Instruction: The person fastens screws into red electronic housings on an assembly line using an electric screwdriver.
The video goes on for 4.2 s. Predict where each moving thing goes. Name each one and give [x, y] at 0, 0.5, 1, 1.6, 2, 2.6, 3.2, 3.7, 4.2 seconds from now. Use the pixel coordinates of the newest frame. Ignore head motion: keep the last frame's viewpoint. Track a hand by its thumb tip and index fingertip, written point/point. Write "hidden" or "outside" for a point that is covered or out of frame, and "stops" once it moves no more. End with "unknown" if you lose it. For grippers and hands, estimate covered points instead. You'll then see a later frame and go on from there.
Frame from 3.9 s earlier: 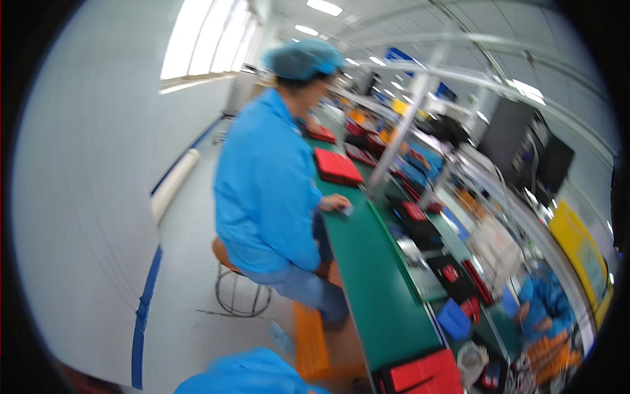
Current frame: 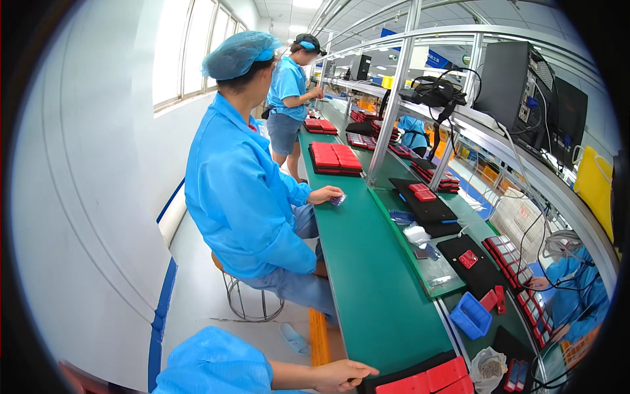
black tray of red housings: [423, 383] [426, 391] [424, 391] [394, 333] [370, 283] [423, 273] stops
left hand: [369, 372]/[377, 375] [375, 370]/[375, 377] [384, 374]/[365, 376] [334, 265]/[332, 274] [294, 234]/[299, 234] outside outside outside outside

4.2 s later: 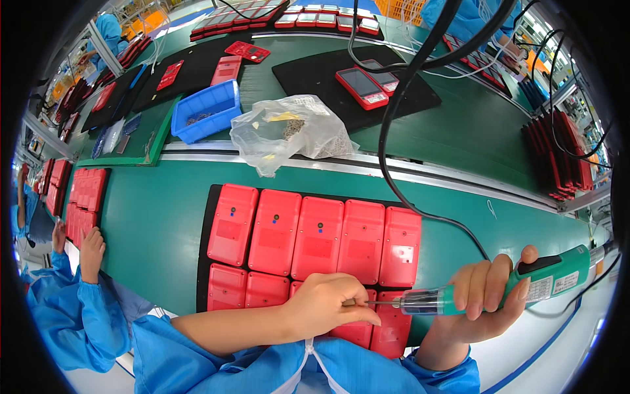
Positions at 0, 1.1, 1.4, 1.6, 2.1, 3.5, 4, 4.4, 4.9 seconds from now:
green electric screwdriver: [507, 289] [503, 305] [501, 306] [518, 302] [510, 286] [504, 360] [477, 369] [479, 371] [477, 317]
left hand: [375, 321]/[354, 305] [375, 333]/[363, 317] [376, 334]/[365, 317] [372, 299]/[367, 293] [341, 257]/[352, 258] [364, 266]/[369, 285] [362, 265]/[365, 286] [363, 267]/[367, 293] [331, 268]/[346, 284]
right hand: [529, 282]/[531, 241] [516, 322]/[518, 276] [514, 319]/[517, 277] [532, 306]/[538, 266] [501, 288]/[516, 254] [513, 346]/[528, 315] [499, 365]/[521, 336] [491, 380]/[513, 349] [455, 292]/[482, 273]

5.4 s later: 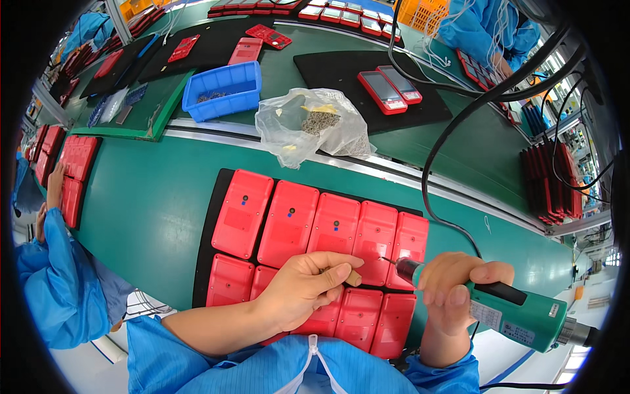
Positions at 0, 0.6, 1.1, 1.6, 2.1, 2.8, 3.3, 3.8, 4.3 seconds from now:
green electric screwdriver: [489, 300] [480, 306] [477, 295] [478, 291] [489, 276] [485, 359] [475, 368] [465, 305] [440, 302]
handful of small screws: hidden hidden hidden hidden hidden hidden hidden [274, 288] [254, 292]
left hand: [345, 264]/[358, 268] [339, 255]/[349, 270] [340, 258]/[352, 270] [342, 258]/[353, 270] [346, 247]/[355, 270] [348, 252]/[346, 276] [345, 256]/[352, 281] [274, 256]/[293, 260] [256, 251]/[287, 271]
right hand: [460, 292]/[481, 267] [435, 295]/[468, 277] [453, 285]/[477, 264] [444, 281]/[475, 264] [437, 254]/[463, 245] [484, 366]/[512, 331] [478, 384]/[507, 346] [414, 287]/[448, 263] [391, 289]/[420, 257]

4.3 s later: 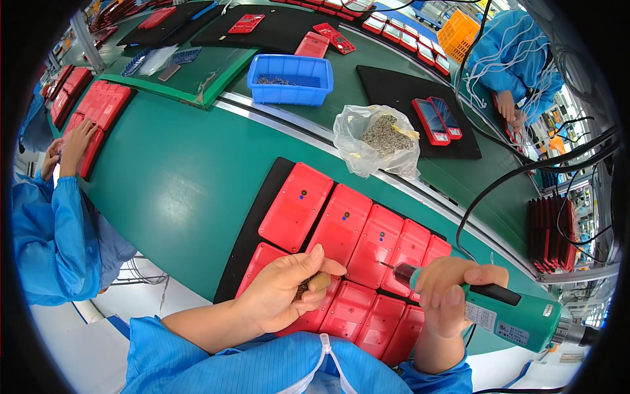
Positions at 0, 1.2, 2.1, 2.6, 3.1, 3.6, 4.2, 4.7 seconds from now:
green electric screwdriver: [487, 305] [502, 306] [466, 365] [462, 303] [445, 288] [443, 289] [442, 295] [427, 303]
handful of small screws: [304, 288] hidden hidden [267, 272] [267, 284] [271, 285] hidden hidden
left hand: [315, 248]/[342, 272] [359, 305]/[356, 298] [353, 311]/[351, 300] [272, 248]/[295, 242] [271, 248]/[287, 259] [280, 253]/[298, 259] [281, 257]/[304, 259] [282, 259]/[306, 258]
right hand: [457, 294]/[475, 272] [484, 289]/[504, 273] [445, 382]/[473, 339] [447, 296]/[467, 268] [432, 282]/[453, 256] [432, 285]/[452, 258] [427, 294]/[450, 267] [401, 299]/[436, 276]

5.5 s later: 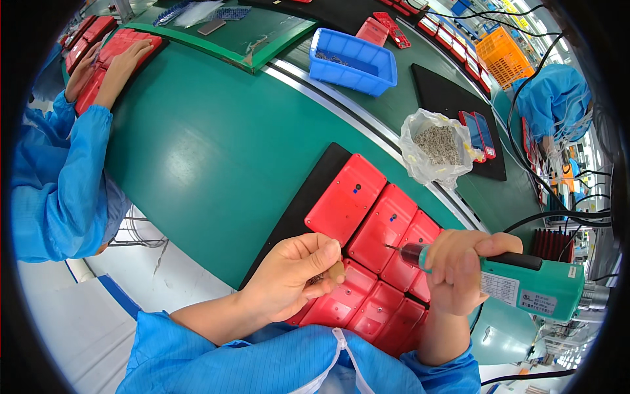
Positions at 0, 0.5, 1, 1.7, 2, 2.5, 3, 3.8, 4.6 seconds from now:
green electric screwdriver: [497, 276] [511, 322] [491, 380] [489, 289] [478, 276] [468, 274] [453, 282] [445, 282] [447, 274]
handful of small screws: [317, 279] [326, 281] [330, 288] [278, 281] [272, 283] [269, 284] stops
left hand: [330, 242]/[337, 260] [339, 242]/[345, 265] [348, 247]/[349, 275] [286, 241]/[304, 252] [276, 246]/[296, 256] [274, 248]/[296, 259] [277, 247]/[294, 253] [276, 248]/[285, 257] [277, 246]/[288, 253]
right hand: [465, 252]/[490, 243] [514, 323]/[528, 299] outside/[523, 365] [459, 272]/[485, 241] [442, 255]/[473, 228] [411, 245]/[447, 222] [393, 256]/[430, 235] [386, 258]/[424, 234] [389, 252]/[433, 225]

